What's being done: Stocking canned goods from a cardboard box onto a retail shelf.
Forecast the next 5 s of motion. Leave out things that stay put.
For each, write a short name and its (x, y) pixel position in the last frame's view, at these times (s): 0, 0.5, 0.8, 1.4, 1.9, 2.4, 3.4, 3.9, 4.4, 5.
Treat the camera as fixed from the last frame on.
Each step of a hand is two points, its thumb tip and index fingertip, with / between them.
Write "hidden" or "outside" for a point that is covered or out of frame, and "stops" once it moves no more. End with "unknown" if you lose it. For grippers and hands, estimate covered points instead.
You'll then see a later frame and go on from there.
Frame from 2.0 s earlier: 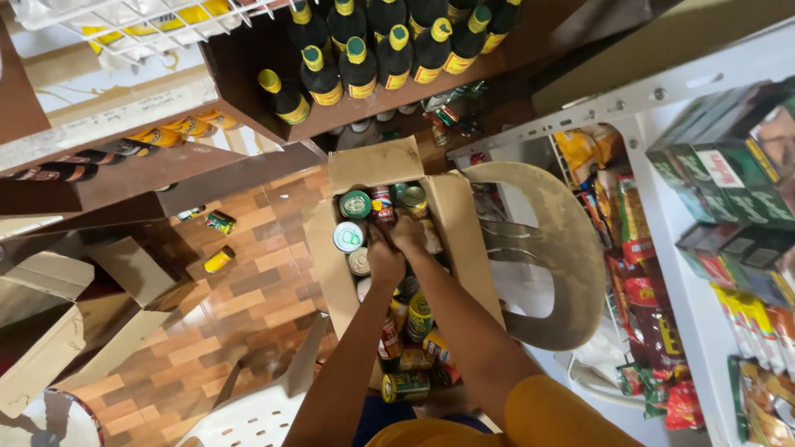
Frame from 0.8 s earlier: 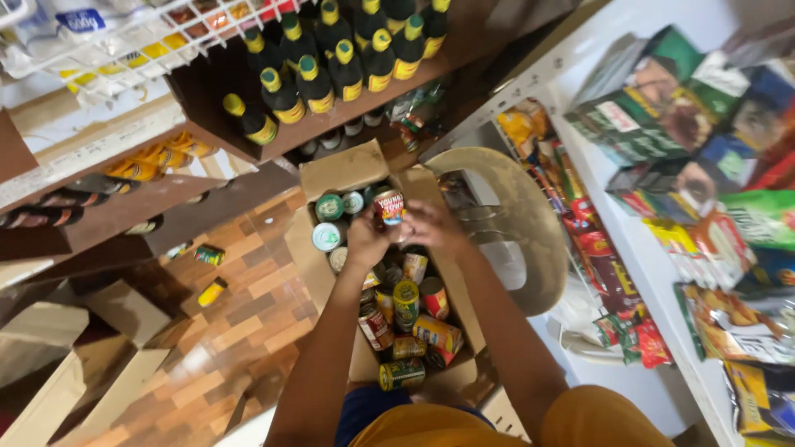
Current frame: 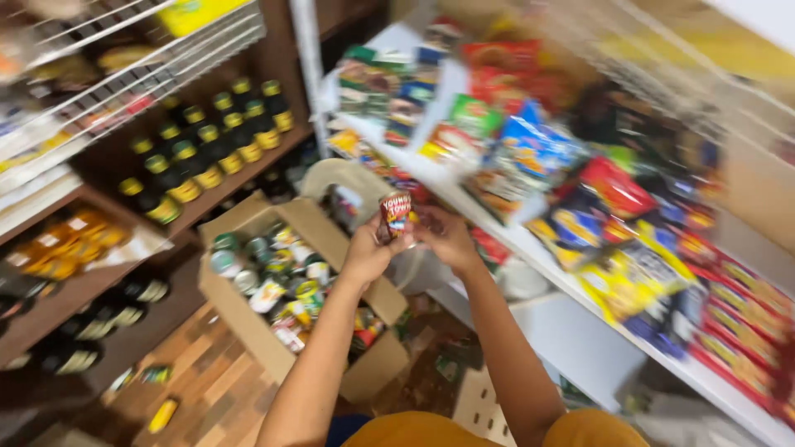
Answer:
red Young's Town sardine can: (397, 214) (727, 236) outside outside outside outside outside stops
left hand: (411, 238)/(405, 208) (730, 291)/(744, 233) outside outside outside outside (761, 237)/(787, 188) (297, 284)/(289, 271) (267, 264)/(266, 258) (268, 239)/(268, 244)
right hand: (411, 228)/(412, 210) (725, 265)/(728, 236) outside outside outside outside outside (319, 258)/(310, 245) (287, 245)/(284, 238) (278, 250)/(279, 226)

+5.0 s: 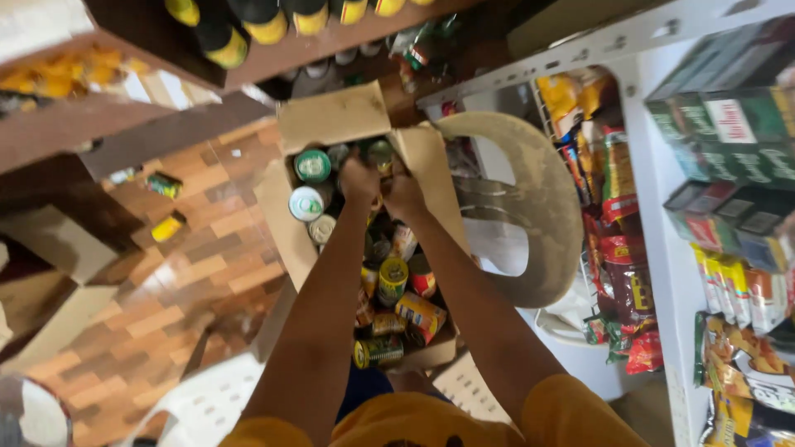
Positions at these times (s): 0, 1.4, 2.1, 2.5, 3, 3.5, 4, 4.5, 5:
left hand: (373, 157)/(368, 158) (603, 437)/(605, 401) outside unknown
right hand: (382, 185)/(396, 150) outside/(639, 417) outside unknown

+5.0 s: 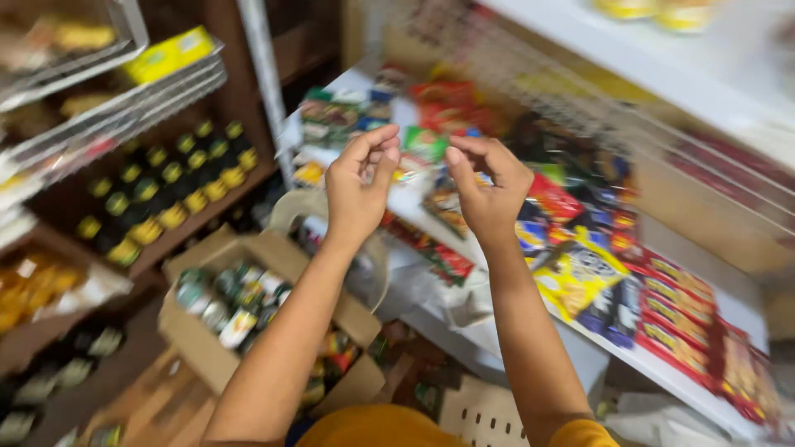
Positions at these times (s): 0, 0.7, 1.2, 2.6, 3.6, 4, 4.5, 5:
white Century Tuna can: (190, 263) (190, 263) (227, 266) (261, 238) (635, 215) outside outside outside
left hand: (399, 149)/(399, 126) (175, 285)/(162, 290) (203, 271)/(201, 266) (262, 253)/(260, 252) (622, 223)/(613, 182) outside outside outside
right hand: (455, 146)/(458, 137) (237, 282)/(233, 273) (243, 245)/(232, 261) (266, 236)/(264, 240) (630, 223)/(636, 190) outside outside outside

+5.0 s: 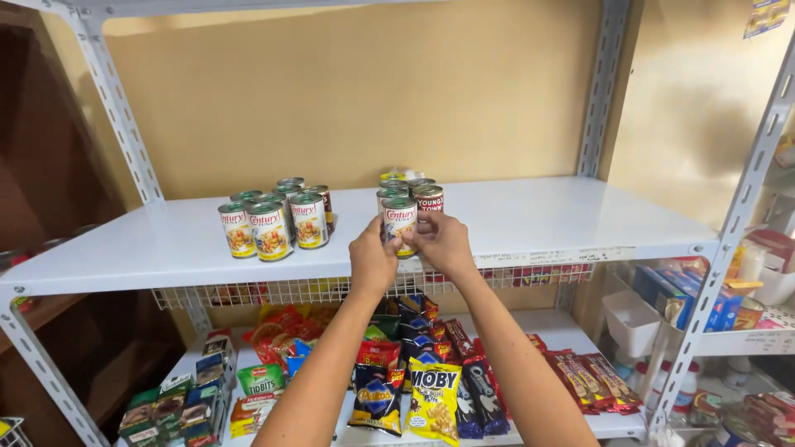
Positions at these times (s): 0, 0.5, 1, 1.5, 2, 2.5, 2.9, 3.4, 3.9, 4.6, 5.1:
left hand: (399, 239)/(389, 218) (401, 237)/(386, 220) (404, 237)/(401, 220) (406, 236)/(397, 211) (349, 310)/(330, 278) outside outside outside outside outside outside
right hand: (405, 234)/(413, 217) (404, 233)/(415, 218) (405, 229)/(415, 214) (408, 229)/(418, 210) (411, 247)/(420, 237) outside outside outside outside outside outside

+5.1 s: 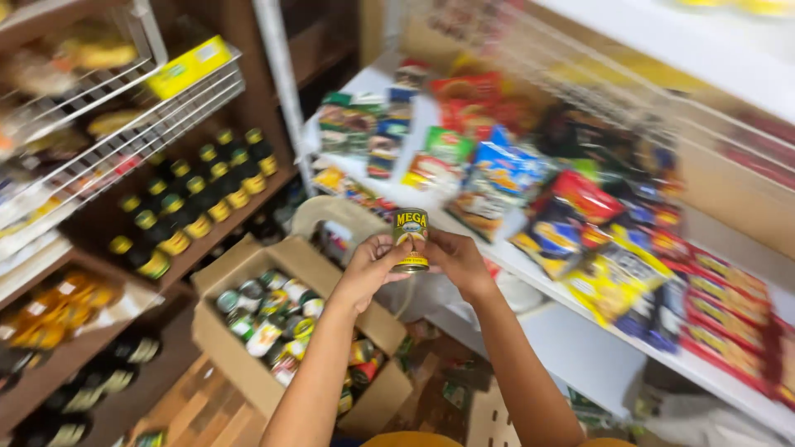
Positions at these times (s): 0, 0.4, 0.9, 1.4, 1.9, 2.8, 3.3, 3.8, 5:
green Mega sardine can: (411, 240) (645, 224) outside outside outside outside outside outside outside
left hand: (406, 245)/(405, 244) (636, 240)/(625, 218) outside outside outside outside outside (519, 235)/(518, 213) (247, 326)/(232, 315)
right hand: (420, 244)/(413, 234) (663, 247)/(650, 220) outside outside outside outside outside (543, 227)/(556, 214) (258, 316)/(245, 292)

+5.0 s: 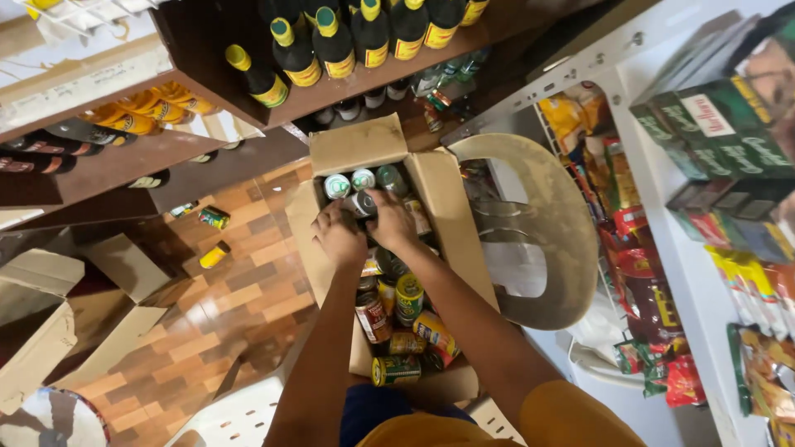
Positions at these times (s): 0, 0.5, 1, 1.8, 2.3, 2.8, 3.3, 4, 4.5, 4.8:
white Uni-Pak mackerel can: (360, 204) (358, 211) (442, 220) outside hidden hidden hidden hidden hidden hidden
left hand: (352, 223)/(341, 200) (362, 227)/(348, 204) (436, 237)/(425, 206) outside unknown
right hand: (370, 223)/(368, 187) (370, 226)/(359, 193) (445, 233)/(471, 182) outside unknown

